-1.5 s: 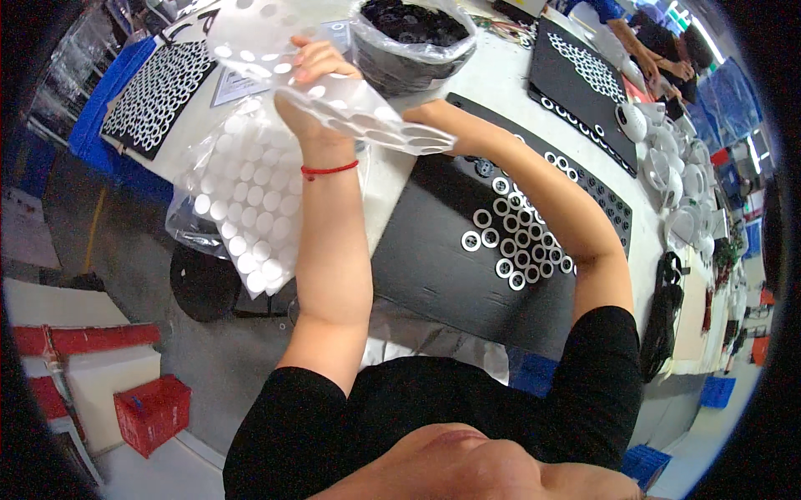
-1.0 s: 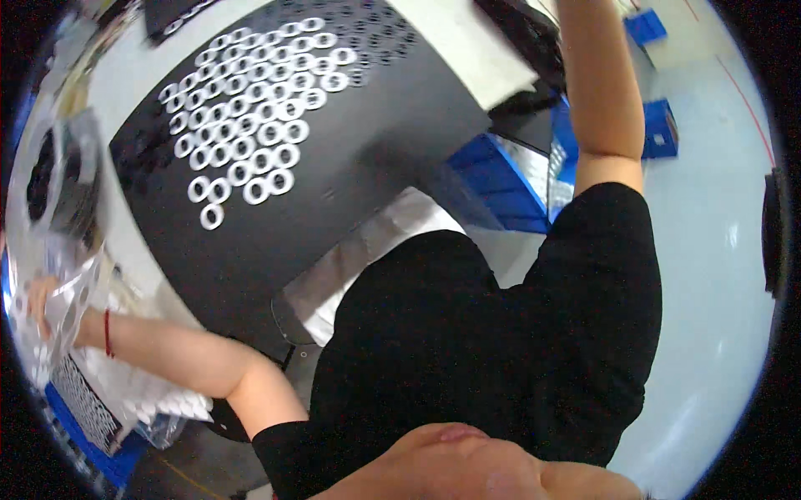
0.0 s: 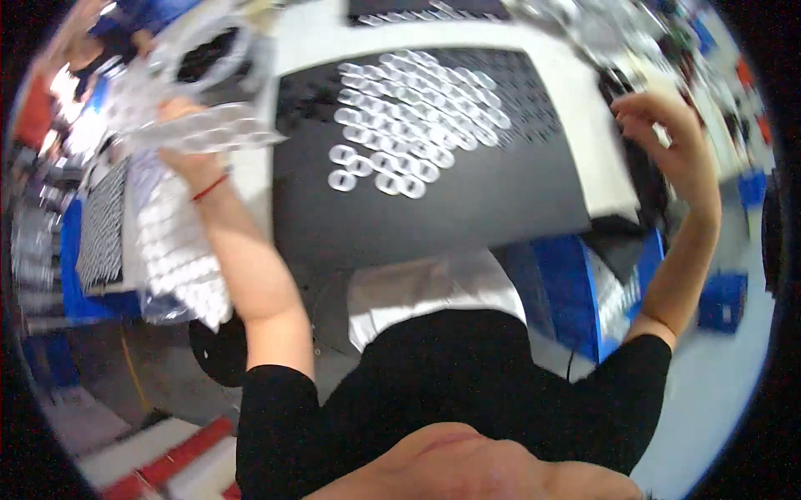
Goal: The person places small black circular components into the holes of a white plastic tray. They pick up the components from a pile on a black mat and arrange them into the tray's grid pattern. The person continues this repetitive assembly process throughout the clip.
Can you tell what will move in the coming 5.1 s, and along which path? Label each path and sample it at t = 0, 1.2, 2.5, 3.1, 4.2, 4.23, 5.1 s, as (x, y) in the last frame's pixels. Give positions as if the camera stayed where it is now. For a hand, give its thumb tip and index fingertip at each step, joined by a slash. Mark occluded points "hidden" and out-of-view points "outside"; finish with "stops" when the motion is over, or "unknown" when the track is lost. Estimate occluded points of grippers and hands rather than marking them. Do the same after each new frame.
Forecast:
translucent backing sheet with white round stickers: (169, 119) (140, 167) (144, 168) (145, 159) stops
left hand: (159, 117)/(159, 116) (120, 160)/(121, 144) (118, 160)/(119, 144) (124, 155)/(126, 139) stops
right hand: (629, 122)/(621, 108) (291, 56)/(281, 57) (330, 49)/(322, 47) (354, 68)/(353, 58) (416, 51)/(413, 44) (414, 50)/(411, 42) (384, 50)/(376, 43)

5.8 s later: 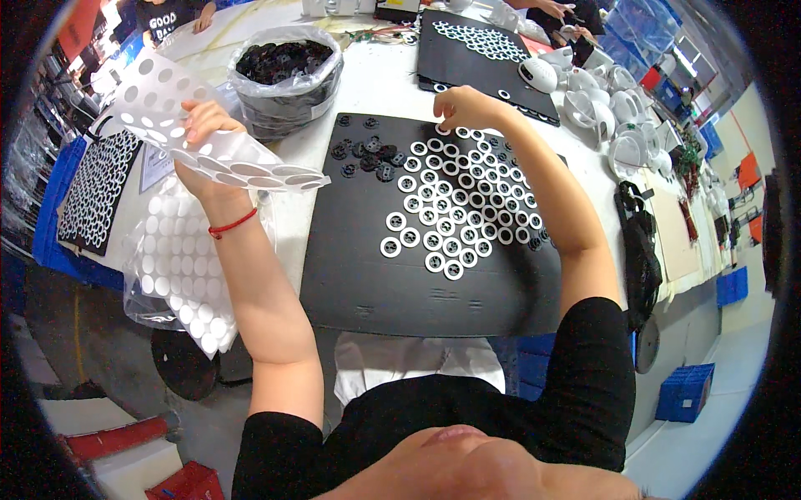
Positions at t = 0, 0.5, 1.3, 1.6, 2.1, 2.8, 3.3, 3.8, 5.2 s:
right hand: (445, 128)/(441, 117) (485, 157)/(478, 147) (452, 153)/(447, 144) (456, 144)/(452, 134) (446, 146)/(442, 135) (447, 137)/(440, 129) (470, 161)/(464, 151) (473, 160)/(469, 154) (446, 156)/(441, 145)

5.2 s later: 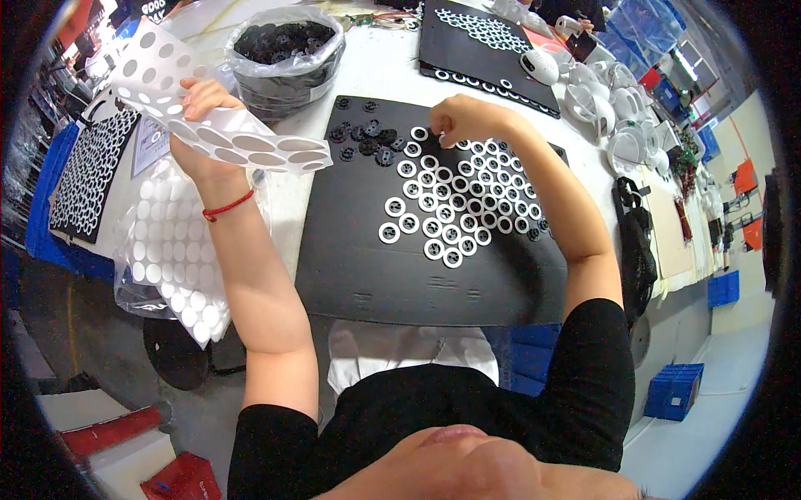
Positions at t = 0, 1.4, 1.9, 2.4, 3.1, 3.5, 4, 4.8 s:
right hand: (446, 143)/(440, 131) (464, 157)/(463, 149) (470, 178)/(464, 166) (470, 172)/(471, 165) (446, 175)/(442, 165) (445, 157)/(443, 148) (450, 161)/(449, 153) (466, 169)/(472, 162)

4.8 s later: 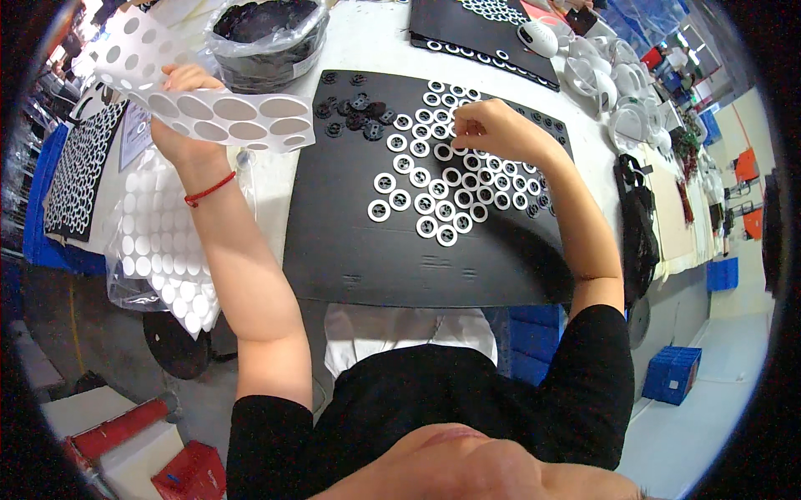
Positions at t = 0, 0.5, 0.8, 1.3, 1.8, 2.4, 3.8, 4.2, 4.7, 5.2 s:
translucent backing sheet with white round stickers: (173, 95) (174, 93) (184, 95) (183, 91) (203, 80) (249, 79) (231, 99) (246, 110) (225, 123) (204, 131)
black disc with white ring: (419, 177) (419, 177) (419, 177) (419, 177) (419, 177) (419, 177) (419, 177) (419, 177) (439, 167) hidden
left hand: (159, 81)/(163, 70) (161, 80)/(163, 71) (169, 70)/(168, 70) (162, 75)/(169, 66) (186, 65)/(195, 53) (235, 59)/(247, 44) outside (197, 6)/outside outside (108, 7)/outside
right hand: (461, 143)/(468, 135) (473, 158)/(476, 148) (457, 175)/(457, 161) (453, 158)/(453, 155) (479, 145)/(482, 142) (456, 153)/(464, 147) (448, 194)/(444, 188) (452, 181)/(448, 172) (466, 169)/(440, 167) (445, 174)/(409, 166)

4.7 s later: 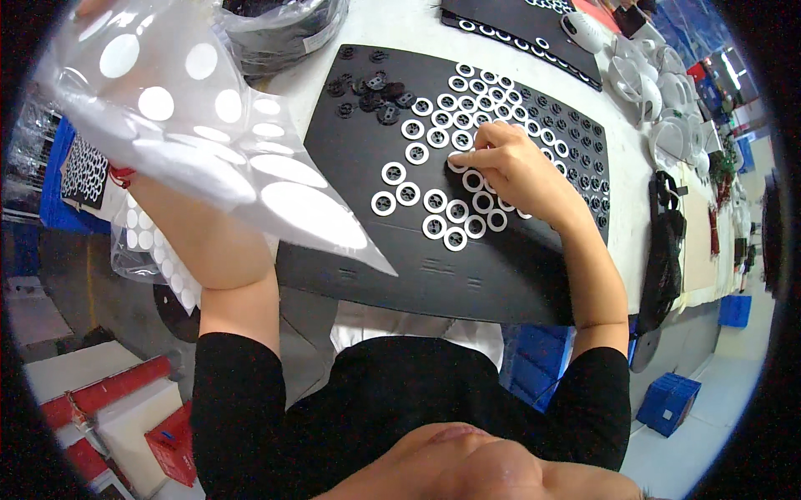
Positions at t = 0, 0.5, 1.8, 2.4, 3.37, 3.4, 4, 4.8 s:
translucent backing sheet with white round stickers: (182, 125) (186, 120) (166, 98) (95, 147) (104, 52) (105, 49) (103, 70) (99, 76)
small black disc: hidden hidden hidden hidden (419, 38) (424, 42) (442, 68) hidden
right hand: (488, 166)/(459, 160) (464, 170)/(425, 156) (464, 104)/(425, 99) (383, 107)/(396, 94) (420, 34)/(417, 27) (424, 34)/(422, 28) (442, 72)/(439, 62) (399, 58)/(388, 54)

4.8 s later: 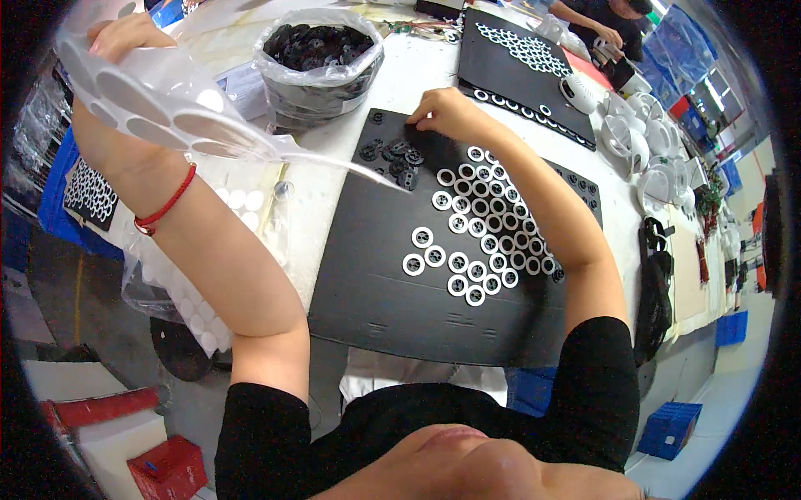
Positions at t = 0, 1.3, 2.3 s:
translucent backing sheet with white round stickers: (156, 94) (211, 100) (243, 94)
small black disc: (377, 117) (418, 122) hidden
left hand: (84, 53)/(89, 34) (92, 59)/(91, 70) (78, 47)/(85, 51)

